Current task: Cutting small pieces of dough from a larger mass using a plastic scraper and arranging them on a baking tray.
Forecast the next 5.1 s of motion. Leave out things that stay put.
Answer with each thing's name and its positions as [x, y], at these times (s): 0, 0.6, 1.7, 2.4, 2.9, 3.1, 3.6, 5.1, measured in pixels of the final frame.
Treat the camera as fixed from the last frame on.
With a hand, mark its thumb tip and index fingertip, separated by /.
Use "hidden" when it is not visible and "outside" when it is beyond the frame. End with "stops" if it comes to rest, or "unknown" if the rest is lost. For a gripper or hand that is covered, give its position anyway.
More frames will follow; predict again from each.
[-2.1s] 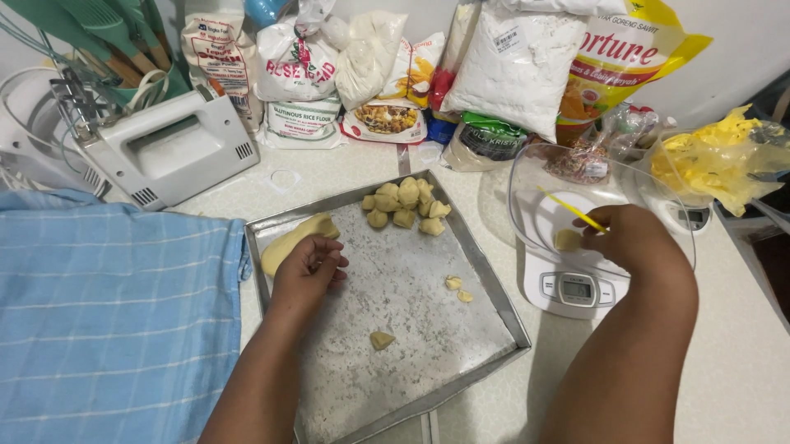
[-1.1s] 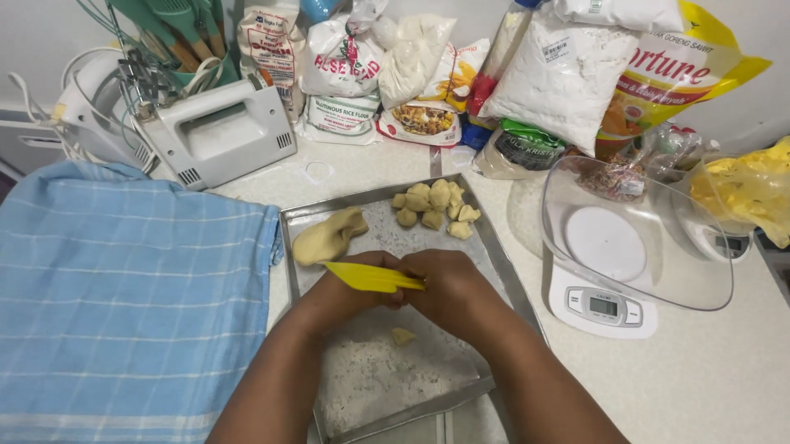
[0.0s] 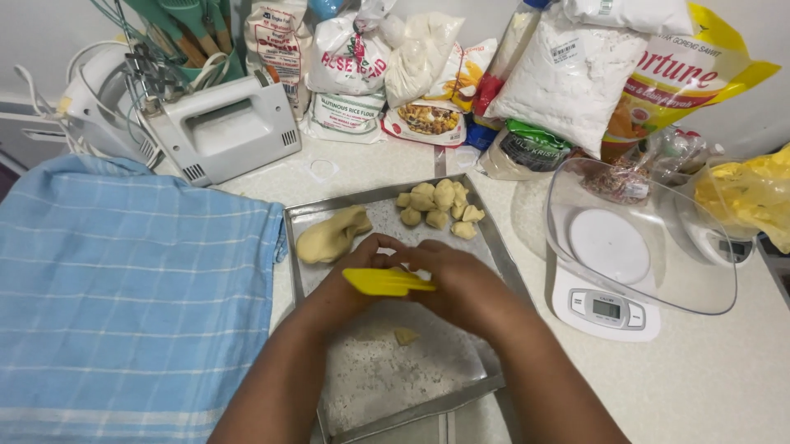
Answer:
yellow plastic spatula: [383, 282] [435, 193] [408, 282] [461, 233] [414, 226] [405, 236] [508, 190] [663, 200]
small triangular dough piece: [406, 335] [406, 335] [407, 332] [440, 287] [391, 252] [389, 258] [458, 219] [600, 250]
left hand: [402, 285]/[404, 250] [380, 246]/[379, 229] [345, 230]/[351, 218] [378, 249]/[378, 221] [393, 261]/[393, 236] [395, 263]/[390, 253] [384, 253]/[387, 234] [384, 256]/[388, 244]
right hand: [412, 299]/[390, 255] [459, 220]/[457, 193] [428, 328]/[424, 310] [444, 294]/[442, 277] [388, 268]/[409, 255] [387, 273]/[405, 258] [476, 224]/[470, 215] [652, 227]/[659, 231]

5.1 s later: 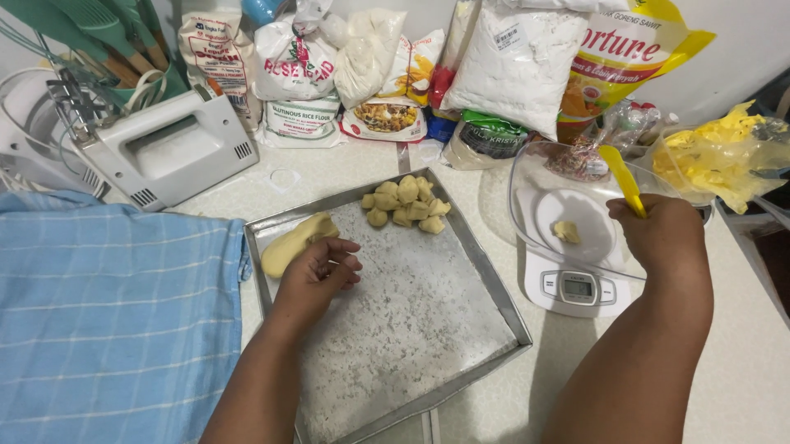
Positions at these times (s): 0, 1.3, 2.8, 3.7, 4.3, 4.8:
yellow plastic spatula: [621, 176] [549, 212] [384, 253] [408, 241] [387, 283] [368, 269]
large dough lump: [295, 243] [305, 237] [360, 281] [388, 281] [376, 282] [362, 276]
left hand: [352, 263]/[355, 250] [315, 246]/[296, 218] [377, 262]/[380, 244] [391, 289]/[370, 286] [371, 313]/[373, 288] [376, 312]/[371, 287]
right hand: [612, 204]/[620, 207] [560, 236]/[572, 238] [368, 295]/[362, 230] [425, 276]/[425, 272] [410, 318]/[409, 310] [389, 308]/[390, 298]

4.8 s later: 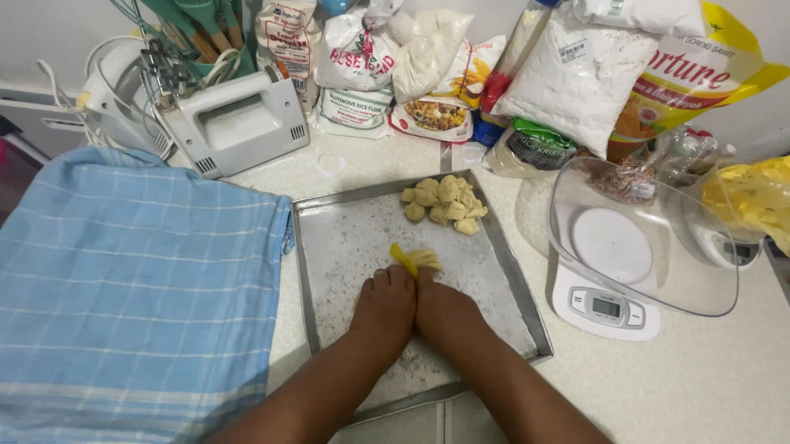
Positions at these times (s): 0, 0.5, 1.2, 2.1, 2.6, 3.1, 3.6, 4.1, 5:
yellow plastic spatula: [404, 259] [428, 295] [451, 264] [418, 267] [405, 252] [436, 289] [471, 269] [467, 272] [428, 246]
large dough lump: [395, 265] [383, 256] [341, 230] stops
short dough strip: hidden hidden hidden hidden hidden [399, 271] [416, 287] [436, 304] [398, 294]
left hand: [402, 301]/[401, 277] [364, 285]/[380, 267] [427, 278]/[426, 265] [395, 293]/[406, 267] [399, 284]/[400, 266] [407, 278]/[396, 272] [437, 292]/[423, 292] [428, 298]/[431, 299] [390, 300]/[388, 314]
right hand: [420, 299]/[421, 289] [458, 341]/[454, 312] [464, 295]/[472, 308] [433, 303]/[432, 288] [424, 287]/[426, 280] [468, 333]/[461, 315] [426, 309]/[423, 281] [437, 334]/[442, 303] [417, 279]/[438, 278]

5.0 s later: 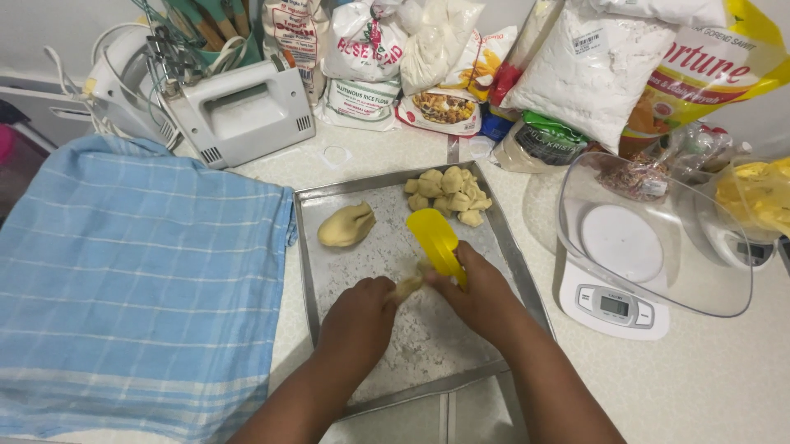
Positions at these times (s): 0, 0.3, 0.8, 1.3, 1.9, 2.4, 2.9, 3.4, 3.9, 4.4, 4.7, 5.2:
yellow plastic spatula: [436, 242] [419, 277] [402, 290] [403, 289] [481, 257] [496, 256] [519, 248] [520, 229] [480, 237] [453, 298] [443, 291] [464, 313]
small dough chunk: [426, 268] [426, 268] [426, 268] [426, 268] [426, 268] [457, 277] [459, 292] [463, 282] [447, 288] stops
short dough strip: [405, 290] [398, 284] [391, 293] [390, 291] [377, 279] [366, 268] stops
left hand: [396, 296]/[394, 310] [393, 295]/[386, 298] [393, 300]/[387, 298] [390, 295]/[382, 297] [407, 283]/[427, 253] [464, 282]/[455, 276] [449, 297]/[444, 291] [448, 301]/[446, 289] [447, 307]/[434, 302] [427, 312]/[430, 306] [419, 323]/[431, 304] [432, 302]/[426, 305]
right hand: [424, 276]/[445, 274] [449, 313]/[446, 299] [432, 331]/[426, 315] [429, 327]/[426, 311] [495, 288]/[503, 303] [460, 300]/[464, 258] [468, 296]/[464, 287] [475, 274]/[479, 265] [491, 267]/[493, 280] [473, 326]/[476, 329] [473, 333]/[463, 318] [506, 355]/[490, 327]

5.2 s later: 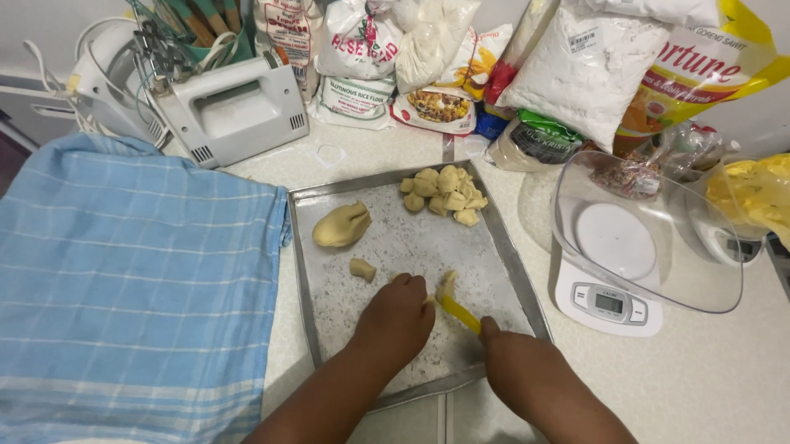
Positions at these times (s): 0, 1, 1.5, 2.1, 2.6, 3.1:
yellow plastic spatula: [459, 312] [680, 167] [685, 200] [677, 211] [667, 213] [650, 216]
small dough chunk: [447, 284] [617, 214] [622, 251] stops
small dough bit: [430, 300] [385, 255] stops
left hand: [427, 302]/[422, 305] [385, 251]/[387, 240] [389, 251]/[391, 244] stops
right hand: [502, 354]/[486, 326] [634, 214]/[644, 207] [668, 230]/[682, 245] [676, 243]/[674, 241] [673, 247]/[666, 247] [659, 247]/[653, 250]

